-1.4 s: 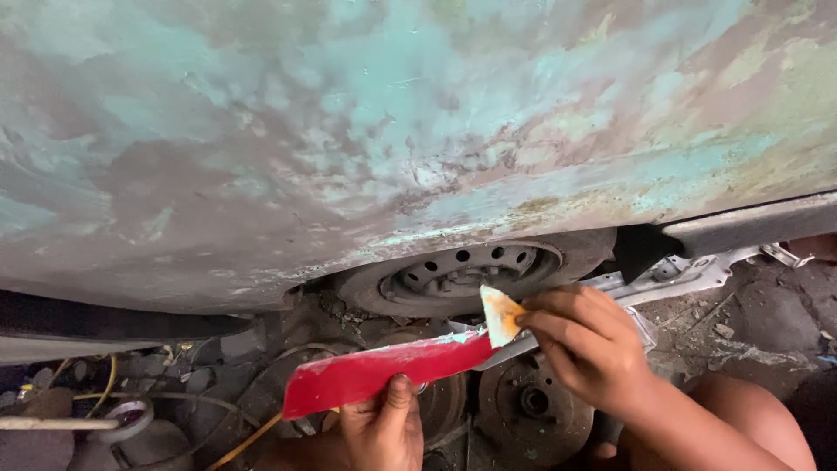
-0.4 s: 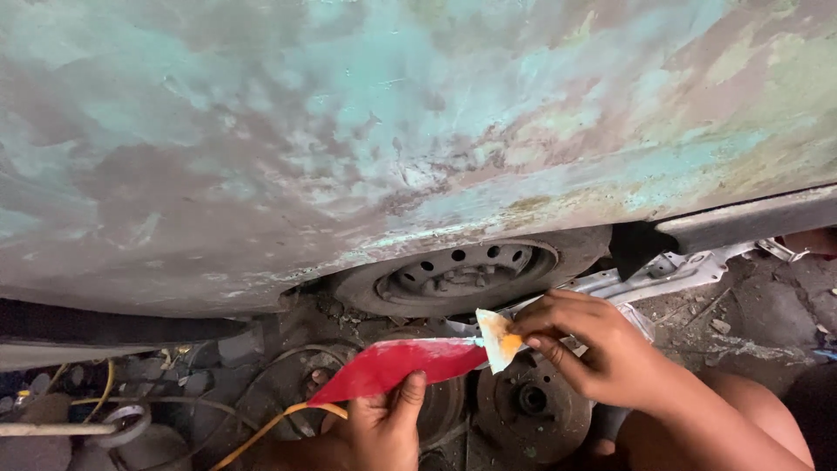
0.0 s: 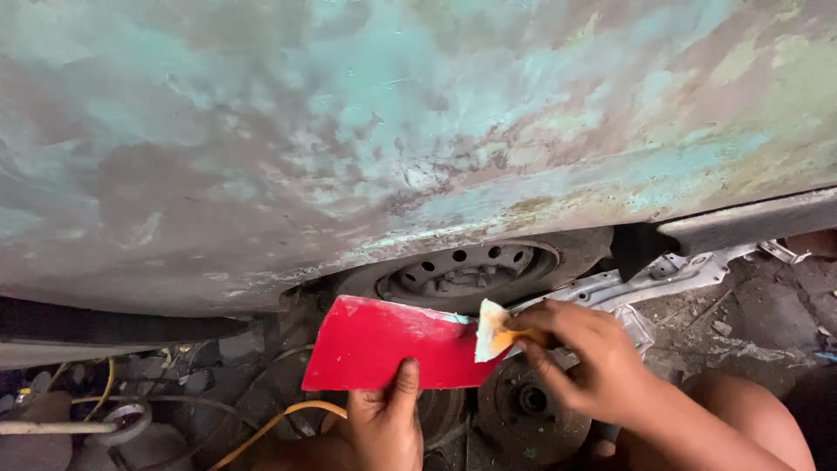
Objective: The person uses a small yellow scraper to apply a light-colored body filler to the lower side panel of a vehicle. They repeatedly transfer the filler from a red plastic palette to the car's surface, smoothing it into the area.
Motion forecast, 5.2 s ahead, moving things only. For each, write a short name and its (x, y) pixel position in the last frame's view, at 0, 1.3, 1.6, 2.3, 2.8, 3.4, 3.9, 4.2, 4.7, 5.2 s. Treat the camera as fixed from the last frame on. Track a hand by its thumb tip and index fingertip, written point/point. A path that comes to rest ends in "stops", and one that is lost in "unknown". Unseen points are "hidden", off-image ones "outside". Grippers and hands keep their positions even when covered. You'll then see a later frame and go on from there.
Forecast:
red plastic palette: (405, 345) (424, 324) (428, 325) (417, 335) (398, 354) (405, 378) (415, 371) (412, 343) (405, 373) (417, 371)
small yellow scraper: (498, 334) (578, 292) (586, 293) (610, 285) (543, 309) (519, 325) (509, 327) (508, 323) stops
right hand: (523, 345)/(511, 328) (533, 323)/(544, 247) (536, 328)/(539, 258) (601, 325)/(602, 286) (560, 317)/(558, 322) (529, 338)/(527, 330) (517, 340)/(518, 334) (518, 337)/(517, 335) (514, 331)/(516, 331) (512, 332)/(516, 335)

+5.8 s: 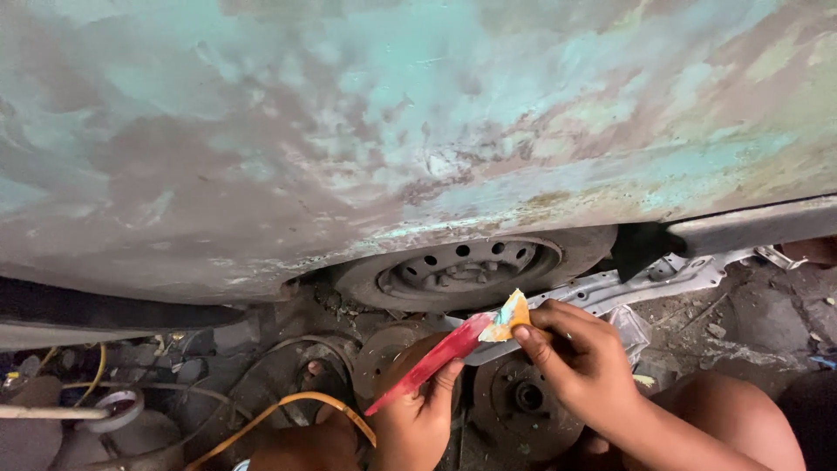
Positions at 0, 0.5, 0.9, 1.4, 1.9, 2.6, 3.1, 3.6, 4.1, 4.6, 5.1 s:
red plastic palette: (432, 360) (439, 323) (381, 321) (385, 329) (409, 315) (369, 323) (367, 325) (372, 322) (379, 322) (383, 321) (387, 332)
small yellow scraper: (511, 319) (528, 298) (529, 277) (508, 236) (478, 195) (481, 224) (459, 181) (441, 192) (469, 208) (542, 177) (505, 156)
left hand: (454, 357)/(459, 337) (447, 345)/(439, 343) (403, 346)/(390, 332) (400, 359)/(389, 352) (425, 342)/(420, 342) (388, 347)/(366, 335) (385, 350)/(370, 339) (389, 345)/(383, 343) (396, 345)/(383, 336) (398, 345)/(387, 334) (402, 354)/(377, 340)
right hand: (521, 331)/(523, 337) (539, 314)/(531, 321) (553, 302)/(531, 275) (506, 279)/(524, 238) (489, 248)/(489, 199) (483, 262)/(487, 222) (466, 229)/(461, 188) (461, 233)/(449, 193) (489, 246)/(470, 214) (586, 204)/(588, 174) (535, 159)/(546, 171)

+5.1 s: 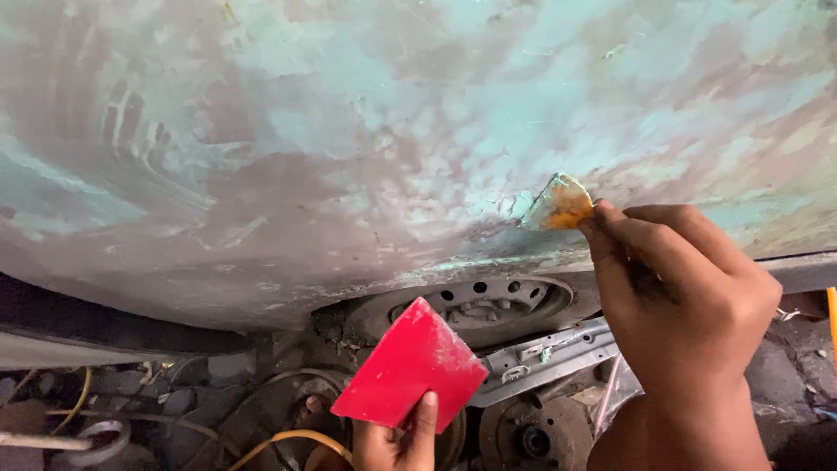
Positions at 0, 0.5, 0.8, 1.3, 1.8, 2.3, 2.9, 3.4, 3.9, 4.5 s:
small yellow scraper: (564, 207) (486, 278) (525, 232) (551, 250) (554, 216) (548, 228) (580, 204) (573, 197) (649, 199) (530, 208)
right hand: (593, 212)/(604, 223) (517, 292)/(520, 274) (560, 247)/(560, 225) (581, 268)/(573, 250) (572, 234)/(574, 224) (568, 249)/(580, 229) (593, 221)/(599, 219) (582, 213)/(592, 211) (640, 228)/(668, 209) (546, 230)/(552, 221)

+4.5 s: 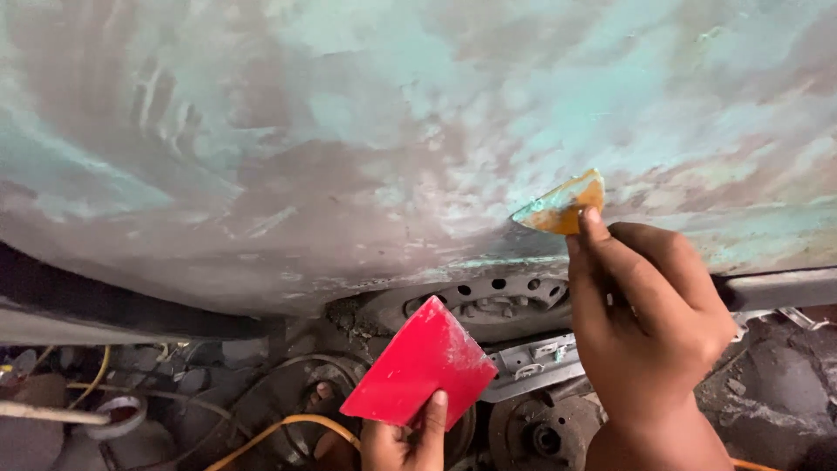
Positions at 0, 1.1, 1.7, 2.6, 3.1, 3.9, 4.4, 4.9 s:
red plastic palette: (422, 369) (433, 364) (434, 363) (434, 365) (436, 364) (441, 362) stops
small yellow scraper: (566, 208) (612, 223) (629, 243) (587, 225) (543, 255) (547, 228) (539, 238) (586, 252)
left hand: (439, 395)/(416, 380) (451, 390)/(431, 377) (450, 391)/(427, 377) (452, 392)/(431, 376) (450, 391)/(425, 372) (457, 389)/(440, 377) (451, 388)/(430, 373) (458, 389)/(440, 374)
right hand: (581, 232)/(590, 223) (623, 254)/(649, 233) (656, 257)/(679, 268) (602, 247)/(599, 250) (559, 283)/(560, 276) (559, 258)/(566, 255) (548, 264)/(556, 260) (608, 273)/(617, 258)

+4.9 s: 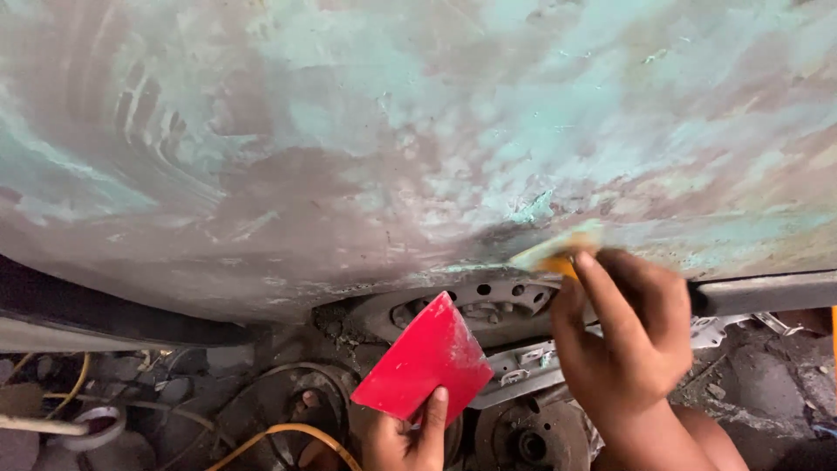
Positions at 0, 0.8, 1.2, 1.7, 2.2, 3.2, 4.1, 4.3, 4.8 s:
red plastic palette: (426, 365) (411, 373) (398, 378) (387, 383) (413, 369) (404, 366) (405, 367) (393, 364) (372, 379)
small yellow scraper: (560, 255) (551, 236) (552, 226) (588, 198) (559, 218) (526, 246) (542, 276) (494, 282) (505, 247)
left hand: (442, 392)/(424, 378) (428, 399)/(398, 383) (417, 406)/(394, 396) (409, 409)/(385, 395) (428, 395)/(400, 379) (422, 393)/(406, 381) (422, 392)/(407, 387) (412, 392)/(392, 382) (395, 404)/(372, 401)
right hand: (581, 275)/(588, 261) (548, 270)/(548, 248) (547, 264)/(545, 240) (581, 238)/(590, 212) (555, 254)/(557, 233) (549, 279)/(578, 270) (559, 327)/(572, 309) (506, 324)/(534, 301) (506, 286)/(518, 250)

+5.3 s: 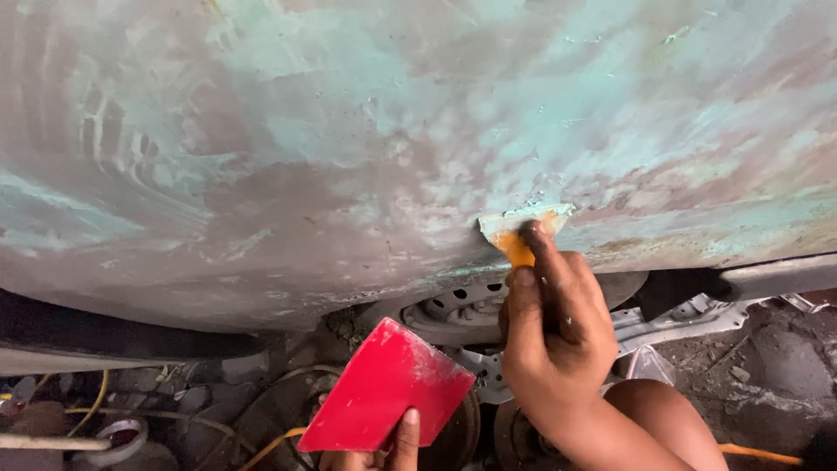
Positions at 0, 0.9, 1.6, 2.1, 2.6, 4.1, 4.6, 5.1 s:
red plastic palette: (387, 390) (425, 368) (415, 371) (416, 369) (412, 372) (404, 370) (396, 377) (392, 375)
small yellow scraper: (522, 233) (577, 255) (533, 246) (551, 255) (532, 233) (545, 238) (518, 241) (514, 251)
left hand: (412, 412)/(384, 399) (443, 394)/(421, 380) (435, 397)/(414, 382) (436, 394)/(418, 378) (433, 398)/(411, 383) (424, 396)/(404, 383) (420, 402)/(398, 392) (416, 402)/(396, 392)
right hand: (526, 276)/(538, 236) (587, 291)/(605, 289) (547, 263)/(574, 299) (592, 286)/(587, 258) (542, 259)/(548, 235) (554, 277)/(572, 239) (525, 273)/(536, 237) (513, 294)/(531, 253)

